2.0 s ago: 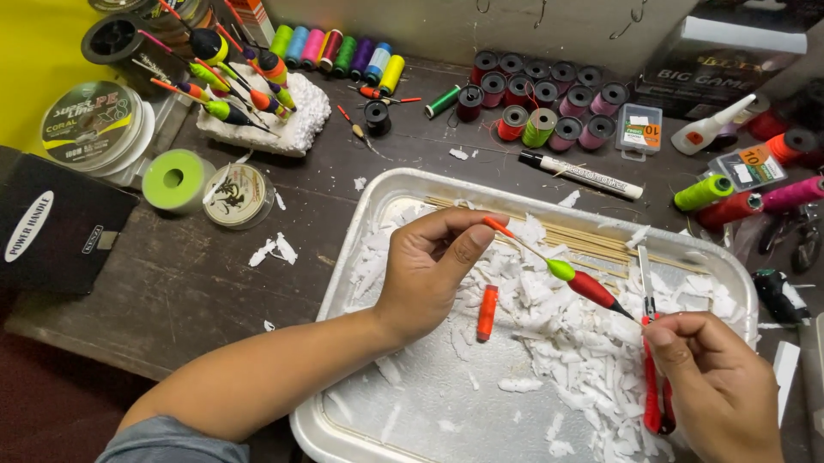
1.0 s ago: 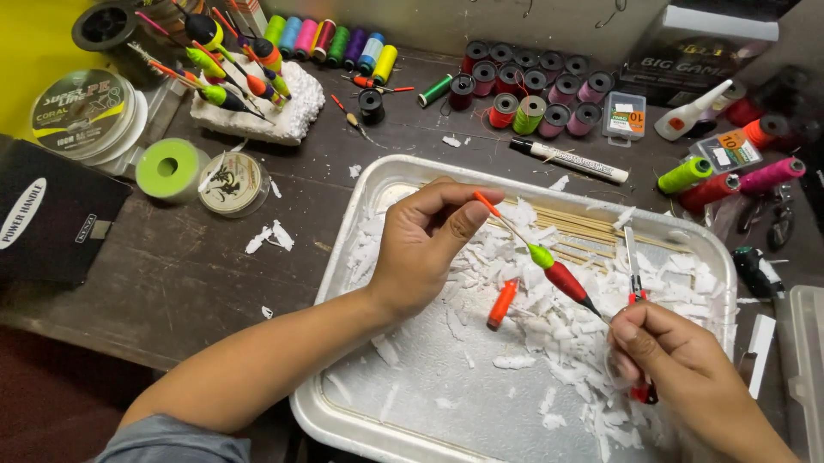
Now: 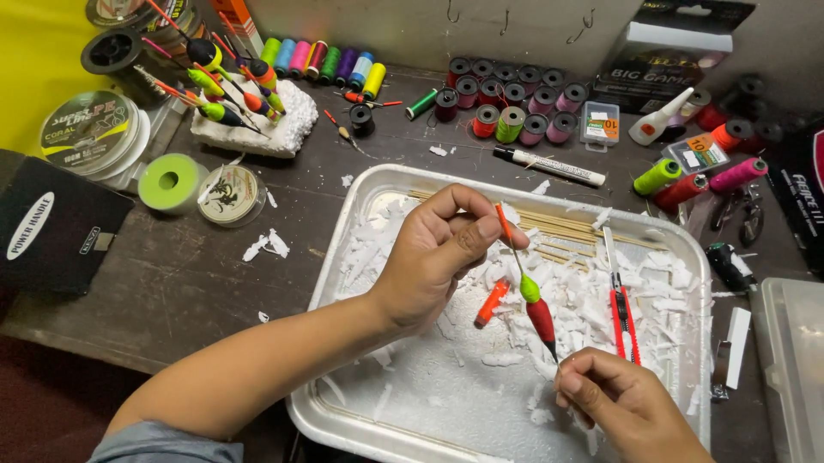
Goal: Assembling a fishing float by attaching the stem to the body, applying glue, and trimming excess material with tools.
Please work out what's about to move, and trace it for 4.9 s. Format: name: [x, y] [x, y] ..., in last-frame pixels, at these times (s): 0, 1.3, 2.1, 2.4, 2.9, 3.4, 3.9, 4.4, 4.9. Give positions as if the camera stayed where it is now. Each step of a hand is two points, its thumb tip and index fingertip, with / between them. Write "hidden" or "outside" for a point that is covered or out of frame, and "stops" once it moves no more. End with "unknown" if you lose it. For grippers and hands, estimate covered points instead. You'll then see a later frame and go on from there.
red and green fishing float with orange tip: [532, 296] [508, 296] [508, 287] [512, 290] [525, 300] [525, 298] [532, 302] [596, 257] [611, 256]
white glue bottle: [650, 126] [650, 126] [662, 110] outside [739, 202] [697, 202] [686, 217] [700, 219] [710, 227]
white pointed glue cap: [677, 102] [677, 102] [704, 81] outside [773, 164] [736, 155] [707, 164] [734, 163] [626, 177]
left hand: [498, 226]/[488, 225] [546, 240]/[538, 237] [541, 232]/[536, 230] [546, 235]/[539, 232] [560, 251]/[552, 249] [561, 251]/[554, 250] [567, 256]/[559, 255] [588, 261]/[580, 261] [603, 255]/[596, 256]
right hand: [563, 374]/[562, 397] [703, 116]/[714, 119] [672, 97]/[683, 98] outside [768, 143]/[727, 204] [721, 153]/[676, 199] [670, 174]/[676, 172] [704, 176]/[704, 181] [662, 220]/[668, 200]

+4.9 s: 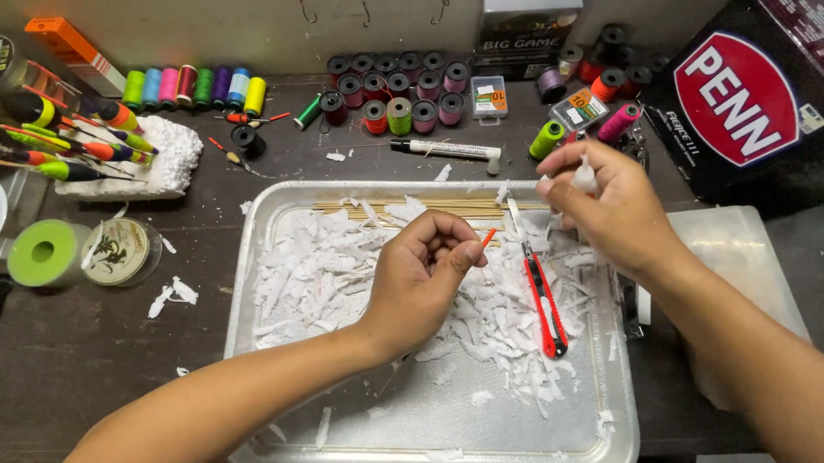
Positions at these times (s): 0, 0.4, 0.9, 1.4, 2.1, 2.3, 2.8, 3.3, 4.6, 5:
red and green fishing float with orange tip: [488, 239] [502, 250] [504, 256] [503, 245] [504, 242] [504, 241] [506, 244] [505, 244] [486, 252] [485, 251]
white glue bottle: [583, 186] [560, 233] [560, 239] [567, 246] [557, 254] [552, 256] [553, 258] [555, 254] [522, 91] [523, 92]
left hand: [479, 240]/[476, 242] [497, 250]/[492, 250] [494, 242]/[495, 253] [491, 241]/[487, 249] [491, 238]/[485, 245] [489, 239]/[486, 243] [492, 243]/[486, 245] [487, 245]/[486, 241] [469, 252]/[468, 251] [469, 252]/[468, 251]
right hand: [542, 188]/[545, 166] [512, 236]/[507, 223] [514, 239]/[509, 237] [552, 257]/[550, 234] [555, 257]/[571, 255] [559, 262]/[564, 261] [564, 272]/[552, 265] [566, 257]/[569, 261] [513, 100]/[532, 87] [514, 104]/[530, 71]

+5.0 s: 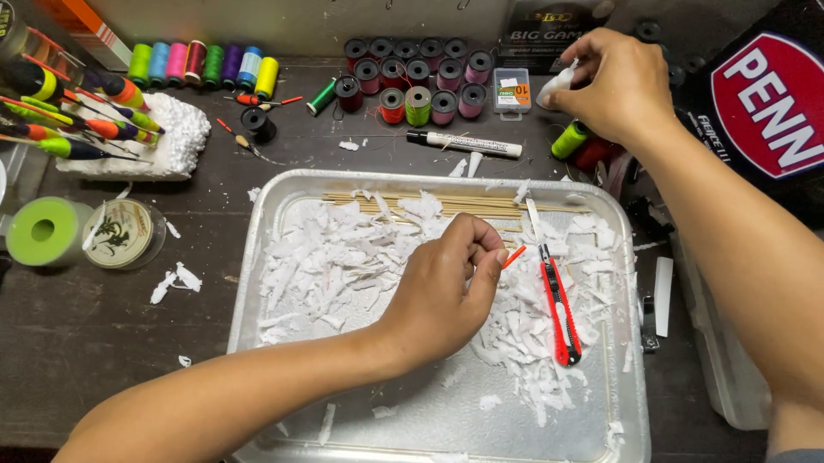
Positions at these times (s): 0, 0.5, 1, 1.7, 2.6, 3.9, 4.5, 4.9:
red and green fishing float with orange tip: [514, 257] [509, 257] [508, 192] [494, 223] [470, 214] [475, 218] [458, 206] [431, 287]
white pointed glue cap: [475, 163] [470, 166] [532, 117] [652, 23] [579, 58] [575, 63] [559, 67] [559, 67]
left hand: [497, 257]/[495, 256] [493, 257]/[489, 258] [490, 191]/[486, 198] [477, 221]/[476, 228] [457, 213]/[456, 219] [463, 215]/[462, 222] [446, 204]/[445, 208] [410, 205]/[414, 209]
right hand: [546, 101]/[565, 67] [484, 154]/[473, 156] [482, 156]/[479, 142] [648, 24]/[655, 14] [581, 54]/[579, 50] [558, 73]/[571, 48] [540, 181]/[540, 183] [428, 363]/[428, 368]

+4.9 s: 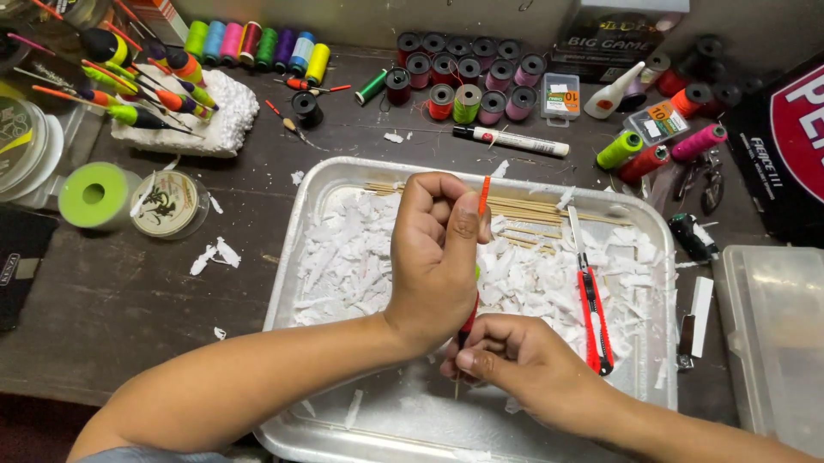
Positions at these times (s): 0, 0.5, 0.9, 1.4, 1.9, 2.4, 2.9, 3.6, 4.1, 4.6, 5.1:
red and green fishing float with orange tip: [475, 283] [515, 274] [532, 279] [535, 279] [535, 283] [530, 295] [513, 309] [494, 319] [491, 330] [489, 347] [491, 349]
metal nail clipper: [685, 342] [685, 342] [685, 342] [685, 342] [685, 342] [685, 342] [685, 342] [679, 336] [712, 310] [606, 307] [557, 297]
left hand: [471, 199]/[470, 204] [493, 243]/[496, 188] [501, 234]/[501, 215] [494, 224]/[500, 213] [496, 225]/[509, 210] [507, 242]/[515, 248] [502, 244]/[511, 250] [500, 255]/[508, 262] [508, 269]/[515, 276] [515, 288]/[516, 293] [516, 292]/[518, 296]
right hand: [461, 359]/[459, 364] [530, 342]/[525, 345] [558, 343]/[558, 344] [559, 344]/[556, 347] [559, 348]/[551, 359] [552, 356]/[545, 372] [710, 275]/[705, 264] [678, 336]/[679, 337] [761, 299]/[759, 305] [601, 335]/[722, 280] [547, 340]/[626, 325]

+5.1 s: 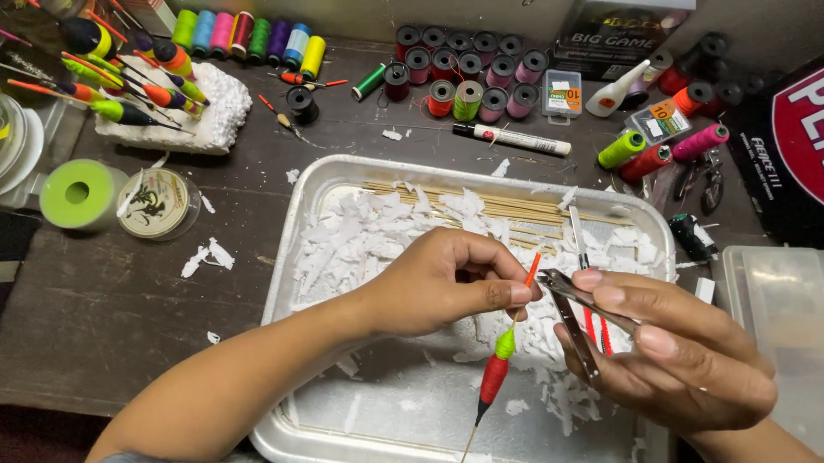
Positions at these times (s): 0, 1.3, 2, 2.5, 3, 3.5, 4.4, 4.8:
metal nail clipper: [582, 309] [587, 316] [653, 280] [609, 308] [613, 275] [597, 298] [588, 295] [581, 296]
right hand: [558, 346]/[645, 334] [559, 353]/[633, 334] [636, 315]/[749, 259] [580, 315]/[693, 295] [624, 258]/[611, 223] [568, 297]/[580, 287] [561, 287]/[572, 287] [553, 287]/[564, 288]

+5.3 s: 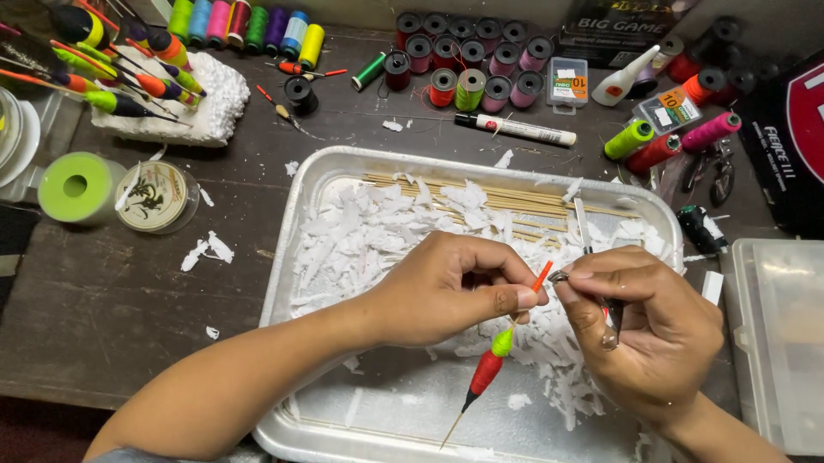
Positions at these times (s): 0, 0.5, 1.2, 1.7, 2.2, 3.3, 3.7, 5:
red and green fishing float with orange tip: [497, 352] [497, 351] [487, 326] [465, 284] [505, 292] [527, 219] [525, 222] [542, 205]
metal nail clipper: [592, 295] [580, 295] [754, 303] [677, 327] [613, 347] stops
left hand: [536, 297]/[534, 306] [535, 299]/[529, 310] [507, 254]/[522, 262] [475, 205]/[502, 208] [492, 218]/[515, 210] [459, 187]/[465, 157] [450, 178]/[463, 170] [487, 217]/[465, 143]
right hand: [566, 283]/[580, 286] [549, 279]/[569, 286] [793, 242]/[737, 246] [627, 349]/[644, 299] [614, 394]/[633, 309] [597, 275]/[593, 272] [597, 273]/[596, 270] [606, 272]/[596, 274]

